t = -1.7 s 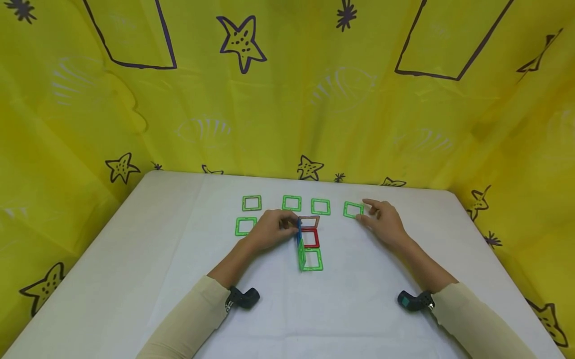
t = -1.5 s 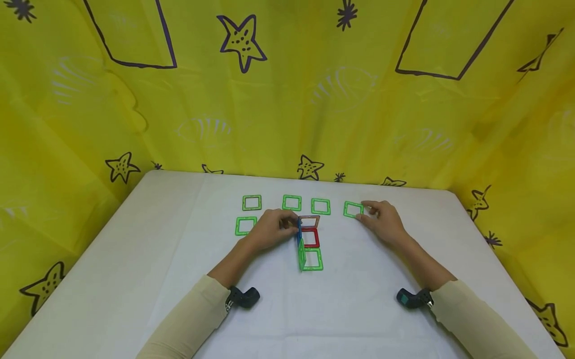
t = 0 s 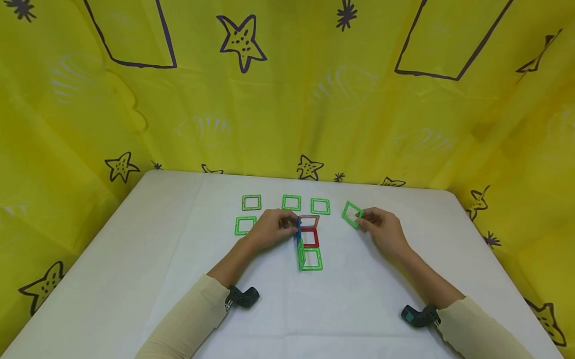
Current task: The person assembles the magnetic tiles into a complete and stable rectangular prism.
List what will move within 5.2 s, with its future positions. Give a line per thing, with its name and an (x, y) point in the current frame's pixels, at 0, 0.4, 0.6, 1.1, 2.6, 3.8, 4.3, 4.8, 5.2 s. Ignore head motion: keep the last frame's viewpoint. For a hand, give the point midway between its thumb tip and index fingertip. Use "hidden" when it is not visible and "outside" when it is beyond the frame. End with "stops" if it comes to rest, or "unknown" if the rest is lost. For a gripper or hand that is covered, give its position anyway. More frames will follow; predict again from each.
green square magnetic tile: (352, 214) (348, 219) (345, 222) (335, 228) (320, 231) stops
right hand: (363, 219) (358, 225) (354, 229) (342, 238) (325, 242) (326, 243) (331, 234) (336, 222) (336, 216)

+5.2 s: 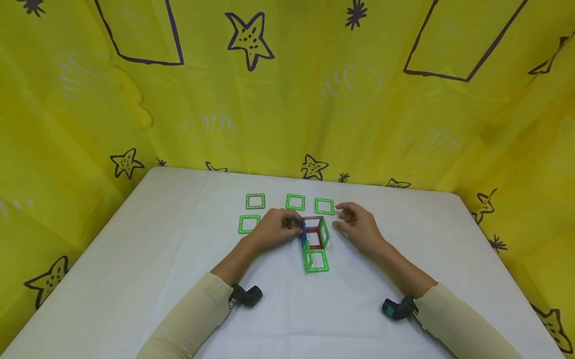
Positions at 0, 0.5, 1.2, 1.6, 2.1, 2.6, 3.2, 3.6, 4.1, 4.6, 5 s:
green square magnetic tile: (324, 206) (324, 206) (324, 206) (326, 206) (329, 207) (329, 207) (328, 208) (329, 210) (330, 215) (331, 219) (333, 225)
right hand: (340, 217) (339, 209) (336, 205) (337, 208) (341, 209) (342, 209) (340, 211) (339, 215) (339, 221) (338, 228) (341, 234)

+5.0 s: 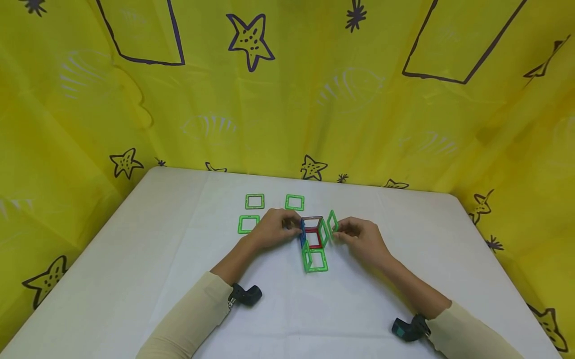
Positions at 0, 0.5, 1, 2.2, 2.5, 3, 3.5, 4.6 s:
green square magnetic tile: (332, 225) (334, 233) (335, 242) (330, 252) (330, 252) (328, 254) stops
right hand: (340, 234) (342, 243) (342, 254) (335, 266) (334, 267) (332, 268) (340, 256) (329, 223)

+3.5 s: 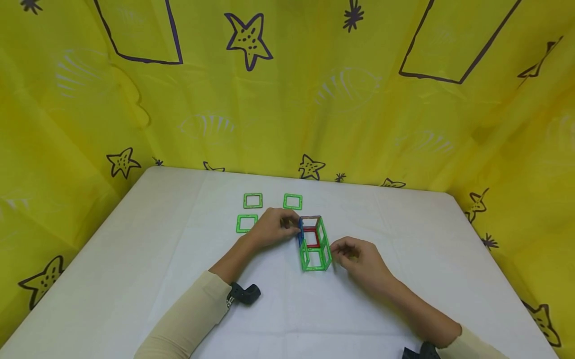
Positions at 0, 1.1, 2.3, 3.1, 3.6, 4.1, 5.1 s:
green square magnetic tile: (321, 231) (321, 232) (325, 243) stops
green square magnetic tile: (326, 253) (324, 253) (309, 259) (301, 239) stops
green square magnetic tile: (247, 223) (247, 223) (247, 223) (247, 223) (248, 224) (252, 222) (265, 224)
multicolored magnetic tile assembly: (314, 243) (312, 243) (310, 243) (313, 231) stops
left hand: (304, 228) (303, 227) (269, 217) (256, 225) (257, 226) (259, 224) (269, 225)
right hand: (338, 255) (327, 222) (339, 237) (342, 243) (344, 239) (341, 233) (340, 233)

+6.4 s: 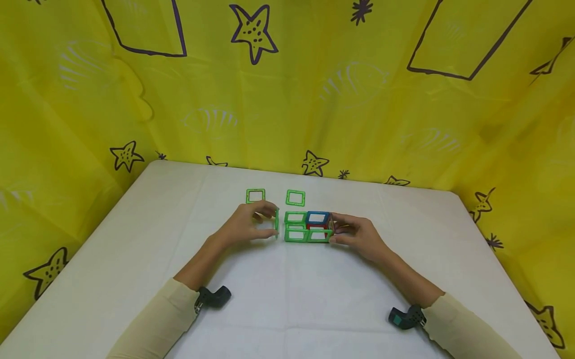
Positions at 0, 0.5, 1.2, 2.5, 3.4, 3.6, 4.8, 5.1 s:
left hand: (281, 223) (285, 225) (285, 225) (269, 207) (256, 196) stops

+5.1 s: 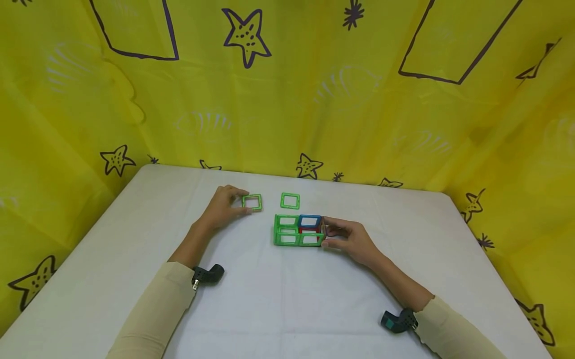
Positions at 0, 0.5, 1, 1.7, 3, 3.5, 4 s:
green square magnetic tile: (252, 202) (256, 201) (263, 201) (275, 207) (287, 220) stops
left hand: (253, 203) (258, 203) (263, 203) (276, 209) (289, 223) stops

